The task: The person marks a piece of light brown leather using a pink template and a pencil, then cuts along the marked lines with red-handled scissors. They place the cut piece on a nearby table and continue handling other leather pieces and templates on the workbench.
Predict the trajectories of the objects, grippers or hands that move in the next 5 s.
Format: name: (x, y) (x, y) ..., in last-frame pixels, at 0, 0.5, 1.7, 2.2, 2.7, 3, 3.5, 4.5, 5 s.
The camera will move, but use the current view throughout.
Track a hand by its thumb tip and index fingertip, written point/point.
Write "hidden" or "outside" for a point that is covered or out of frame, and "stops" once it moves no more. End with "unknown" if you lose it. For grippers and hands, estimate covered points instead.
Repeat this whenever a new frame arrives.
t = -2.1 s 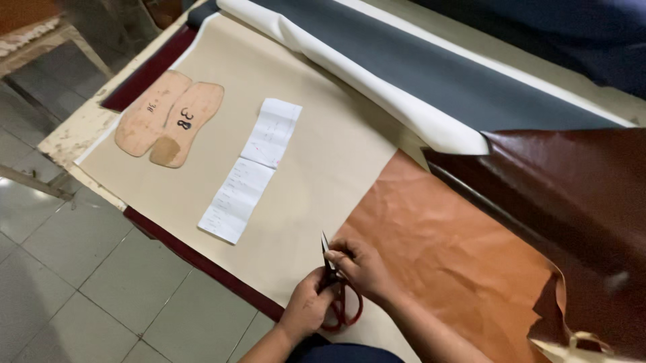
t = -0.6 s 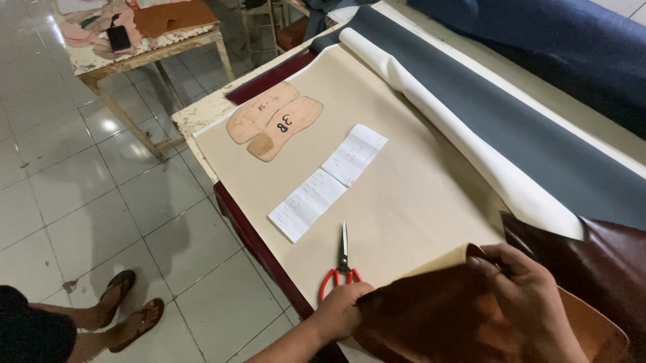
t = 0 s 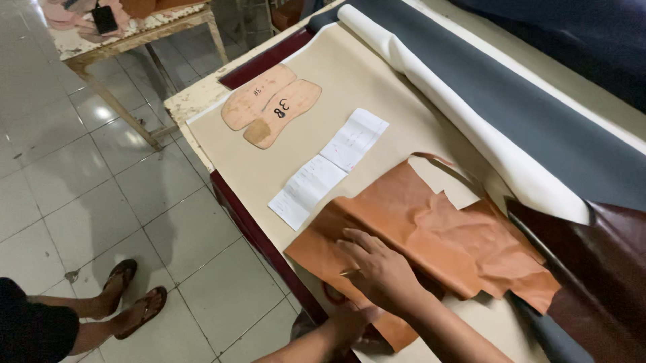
light brown leather piece: (424, 242) (396, 253) (391, 256) (417, 222) (426, 213) (435, 217) (431, 233) (433, 229) (427, 214)
thin gold marking pencil: (348, 272) (525, 254) (490, 227) (451, 269) (405, 317) (426, 329) (443, 346) (439, 333) (432, 296)
left hand: (377, 302)/(383, 299) (338, 303)/(343, 316) (330, 312)/(330, 331) (380, 299)/(390, 305) (384, 305)/(390, 315) (363, 308)/(358, 280) (341, 313)/(346, 298) (350, 309)/(347, 280) (348, 264)/(340, 249)
right hand: (353, 275)/(343, 241) (509, 254)/(535, 243) (482, 234)/(494, 220) (499, 174)/(526, 139) (412, 313)/(406, 299) (431, 329)/(424, 316) (450, 351)/(438, 336) (442, 337)/(436, 314) (432, 308)/(435, 291)

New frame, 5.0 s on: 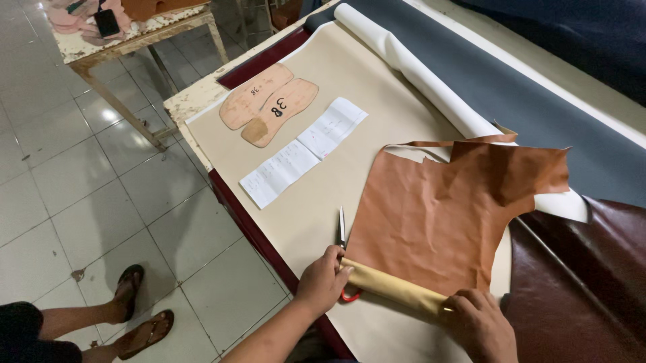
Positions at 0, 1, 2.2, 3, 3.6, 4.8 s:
light brown leather piece: (434, 217) (446, 271) (445, 290) (441, 287) (436, 275) (344, 291)
thin gold marking pencil: (447, 309) outside (450, 362) (448, 354) (445, 326) (390, 343)
left hand: (352, 271)/(343, 256) (351, 313)/(332, 307) (340, 298)/(329, 279) (337, 298)/(332, 279) (336, 297)/(331, 279) (341, 272)/(340, 267)
right hand: (448, 322)/(450, 302) outside outside/(447, 340) (453, 359)/(451, 331) (447, 325)/(452, 309) outside/(382, 319)

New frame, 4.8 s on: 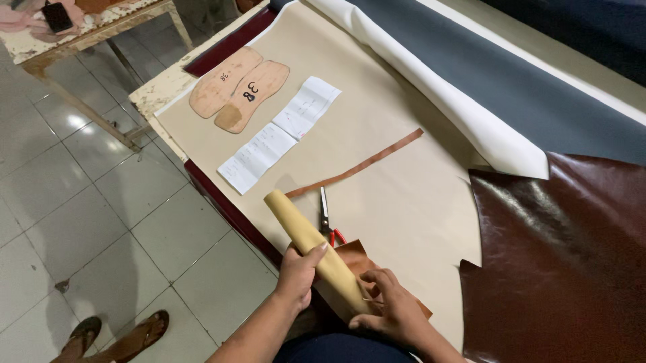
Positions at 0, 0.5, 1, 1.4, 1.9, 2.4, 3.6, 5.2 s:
light brown leather piece: (328, 260) (334, 260) (367, 263) (333, 270) (360, 271) (341, 283) (425, 318) hidden
thin gold marking pencil: (369, 299) (399, 300) (424, 302) (445, 304) (472, 306) hidden hidden outside
left hand: (324, 245)/(324, 239) (326, 242)/(330, 239) (290, 213)/(285, 185) (275, 210)/(298, 207) (274, 226)/(294, 203) (300, 215)/(327, 200) (429, 306)/(426, 292) (389, 307)/(368, 280)
right hand: (356, 317)/(362, 280) (378, 310)/(381, 275) (455, 318)/(432, 299) (414, 318)/(407, 313) (434, 317)/(418, 300) outside/(394, 350) outside/(479, 343) outside

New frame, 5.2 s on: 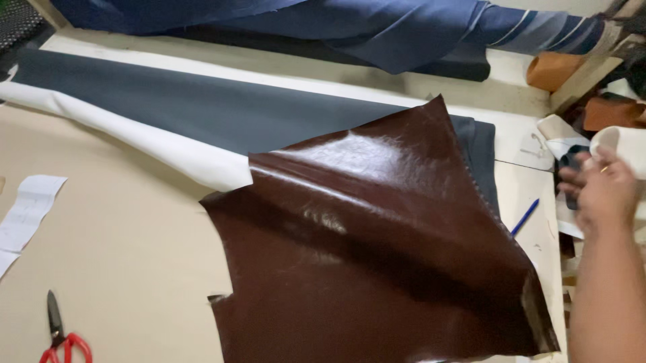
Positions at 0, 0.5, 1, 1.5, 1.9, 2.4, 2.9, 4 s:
dark brown glossy leather piece: (373, 242) (373, 235) (368, 241) (292, 307) (292, 292) (284, 257) (287, 252) (294, 238)
thin gold marking pencil: (606, 168) (535, 267) (482, 280) (423, 294) (371, 307) hidden hidden hidden
left hand: (262, 349)/(235, 331) (262, 327)/(238, 306) (226, 269)/(219, 243) (134, 332)/(124, 313) (189, 341)/(192, 341) (214, 355)/outside (212, 355)/outside (91, 303)/(66, 285)
right hand: (579, 157)/(581, 150) (526, 238)/(543, 232) (540, 219)/(553, 223) outside (373, 320)/(384, 297) (268, 219)/(281, 194) (278, 213)/(288, 189) (287, 265)/(293, 250)

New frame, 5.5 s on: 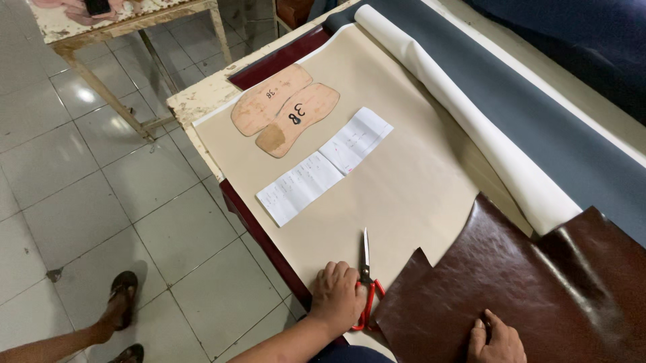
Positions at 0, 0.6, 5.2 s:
red-handled scissors: (365, 278) (360, 266) (345, 220)
left hand: (362, 290)/(356, 282) (355, 271)/(350, 259) (337, 223)/(316, 194)

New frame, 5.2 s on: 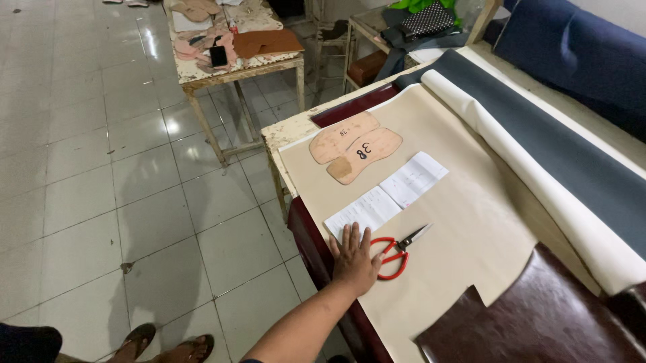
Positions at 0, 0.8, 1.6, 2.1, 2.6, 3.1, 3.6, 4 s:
dark brown glossy leather piece: (540, 323) (540, 323) outside outside outside outside outside outside
left hand: (385, 255)/(368, 226) outside/(453, 356) (446, 341)/(424, 316) (443, 338)/(427, 312) (429, 329)/(420, 311) (424, 318)/(421, 306) (423, 311)/(419, 302) (422, 310)/(419, 302)

